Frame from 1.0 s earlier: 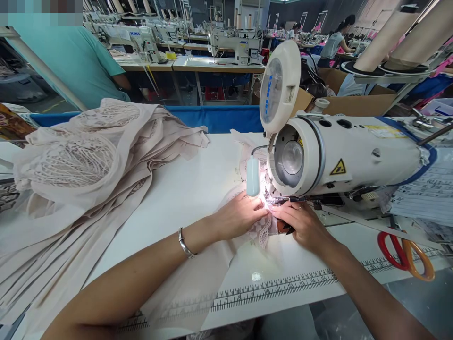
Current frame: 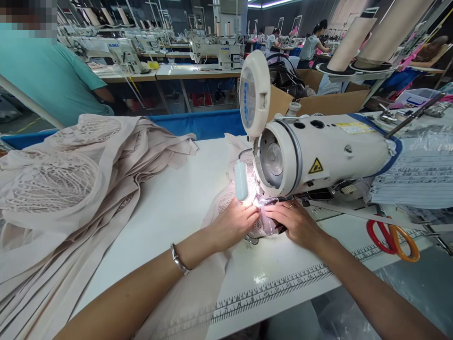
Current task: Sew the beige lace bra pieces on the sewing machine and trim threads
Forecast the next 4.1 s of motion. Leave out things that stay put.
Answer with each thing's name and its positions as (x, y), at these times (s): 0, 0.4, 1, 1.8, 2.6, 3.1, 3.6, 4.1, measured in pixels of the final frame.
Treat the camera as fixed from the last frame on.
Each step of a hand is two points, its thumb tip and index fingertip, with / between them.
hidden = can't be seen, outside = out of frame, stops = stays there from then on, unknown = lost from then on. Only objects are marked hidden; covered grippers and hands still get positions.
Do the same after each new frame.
beige lace bra piece: (237, 202) (235, 201) (233, 197) (230, 190) (225, 184) stops
beige lace bra piece: (67, 162) (67, 162) (67, 162) (67, 162) (66, 178) (29, 198) hidden (255, 309)
small black and red thread snips: (280, 230) (281, 230) (286, 232) (284, 225) (298, 249) (301, 267) outside (268, 296)
left hand: (251, 216)/(257, 219) (254, 217)/(258, 220) (258, 222)/(264, 222) (245, 212)/(259, 212) (137, 181)/(106, 165) (53, 193)/(54, 193) unknown
right hand: (283, 214)/(263, 215) (285, 216)/(267, 218) (284, 216)/(269, 219) (290, 216)/(272, 218) (308, 244)/(285, 241) (306, 260)/(282, 257) outside (254, 289)/(259, 302)

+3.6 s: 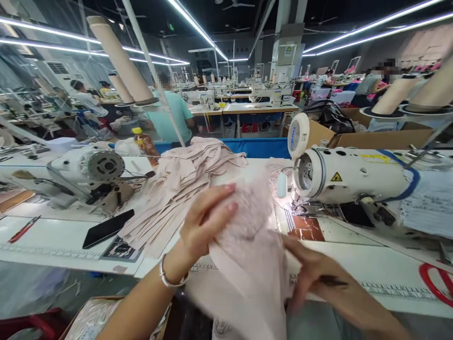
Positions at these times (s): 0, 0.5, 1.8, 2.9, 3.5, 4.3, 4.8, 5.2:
beige lace bra piece: (248, 241) (284, 253) (281, 262) (286, 266) (307, 257) stops
small black and red thread snips: (331, 281) (292, 266) (280, 267) (304, 283) (306, 224) (300, 232) stops
left hand: (226, 211)/(234, 201) (281, 282)/(276, 288) unknown
right hand: (296, 277)/(291, 307) (282, 255)/(284, 270) (265, 268)/(283, 281) (300, 283)/(300, 293) (304, 223)/(304, 225) (304, 226)/(295, 221) (305, 230)/(295, 218) (304, 227)/(294, 215)

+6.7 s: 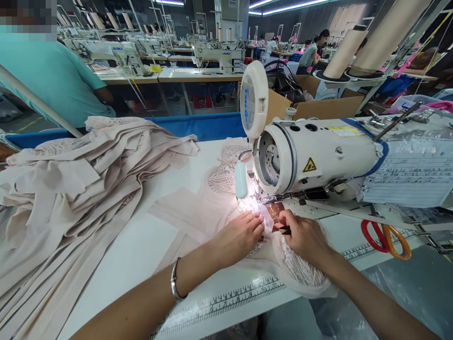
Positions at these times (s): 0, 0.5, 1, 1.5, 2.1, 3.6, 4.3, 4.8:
beige lace bra piece: (224, 173) (224, 173) (224, 173) (224, 173) (224, 173) (223, 169) (173, 171) (104, 160)
beige lace bra piece: (270, 242) (268, 236) (267, 233) (266, 229) (270, 228) (264, 218) stops
small black and red thread snips: (284, 230) (276, 225) (275, 222) (276, 219) (287, 228) (301, 222) (214, 205) (219, 214)
left hand: (264, 234)/(262, 232) (273, 245)/(260, 229) (271, 243)/(262, 219) (269, 238)/(263, 214) (271, 238)/(263, 217) (217, 173)/(211, 164) (119, 148)/(150, 138) outside/(33, 103)
right hand: (287, 227)/(277, 219) (283, 223)/(263, 208) (282, 218)/(262, 209) (280, 212)/(262, 210) (292, 218)/(268, 214) (298, 214)/(291, 213) (214, 188)/(210, 199) (219, 185)/(215, 208)

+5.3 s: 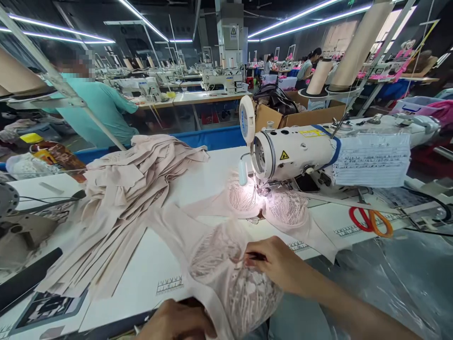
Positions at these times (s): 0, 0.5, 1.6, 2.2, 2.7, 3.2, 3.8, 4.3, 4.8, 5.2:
beige lace bra piece: (228, 272) outside outside outside (285, 333) (280, 330) (270, 326) (273, 335) (270, 320) (269, 322)
small black and red thread snips: (258, 257) (311, 336) (311, 299) outside (319, 334) (320, 315) (305, 303) (330, 304) (321, 296) (323, 299)
right hand: (242, 265)/(249, 273) outside (307, 308)/(310, 317) outside (301, 314)/(290, 322) (299, 304)/(291, 307) (290, 293)/(278, 289) (307, 304)/(310, 313) (298, 294)/(302, 294) (299, 294)/(301, 302)

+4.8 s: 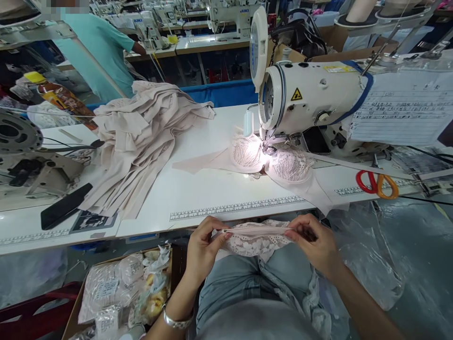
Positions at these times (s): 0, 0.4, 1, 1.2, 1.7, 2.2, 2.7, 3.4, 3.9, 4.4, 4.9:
beige lace bra piece: (258, 239) (257, 238) (274, 262) (273, 256) (274, 256) (278, 258) (275, 258) (274, 260) (275, 259) (266, 263) (299, 279)
small black and red thread snips: (306, 232) (308, 233) (293, 251) (298, 244) (307, 238) (296, 244) (288, 236) (282, 237) (284, 238) (290, 260) (342, 275)
left hand: (230, 229)/(229, 232) (233, 231)/(230, 232) (278, 255)/(271, 261) (273, 248)/(268, 259) (271, 245)/(264, 257) (282, 243)/(273, 251) (282, 238)/(278, 245) (282, 240)/(280, 247) (281, 241)/(280, 249) (273, 231)/(270, 239) (283, 283)/(281, 277)
right hand: (286, 229)/(289, 231) (287, 228)/(288, 235) (272, 249)/(277, 258) (278, 248)/(282, 239) (286, 237)/(294, 245) (278, 240)/(282, 239) (288, 228)/(279, 242) (276, 233)/(276, 234) (276, 235)/(276, 235) (276, 267)/(285, 271) (344, 290)/(337, 284)

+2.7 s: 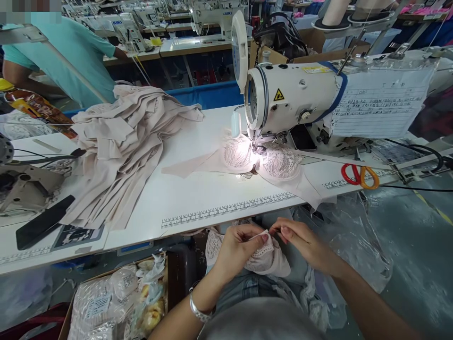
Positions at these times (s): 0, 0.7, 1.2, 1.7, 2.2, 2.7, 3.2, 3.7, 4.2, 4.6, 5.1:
beige lace bra piece: (268, 255) (267, 257) (268, 256) (260, 260) (289, 273) (241, 235) (233, 231) (223, 226) (223, 226) (223, 226) hidden
small black and red thread snips: (280, 232) (274, 233) (276, 234) (284, 256) (329, 264) (267, 229) (286, 178) (286, 150) (276, 165) (273, 165) (271, 165)
left hand: (273, 234)/(271, 242) (274, 237)/(273, 244) (273, 237)/(273, 246) (266, 228)/(264, 237) (276, 278)/(275, 273) (227, 234)/(228, 238) (259, 218)/(250, 223) (242, 165)/(245, 170) (244, 165)/(246, 168) (242, 163)/(249, 162) (240, 154)/(249, 156)
right hand: (279, 224)/(272, 239) (268, 230)/(269, 231) (268, 232)/(268, 232) (271, 263)/(280, 267) (330, 278)/(325, 274) (273, 229)/(263, 226) (283, 174)/(273, 174) (273, 148)/(274, 149) (278, 160)/(260, 157) (278, 162)/(257, 157) (276, 163)/(261, 159)

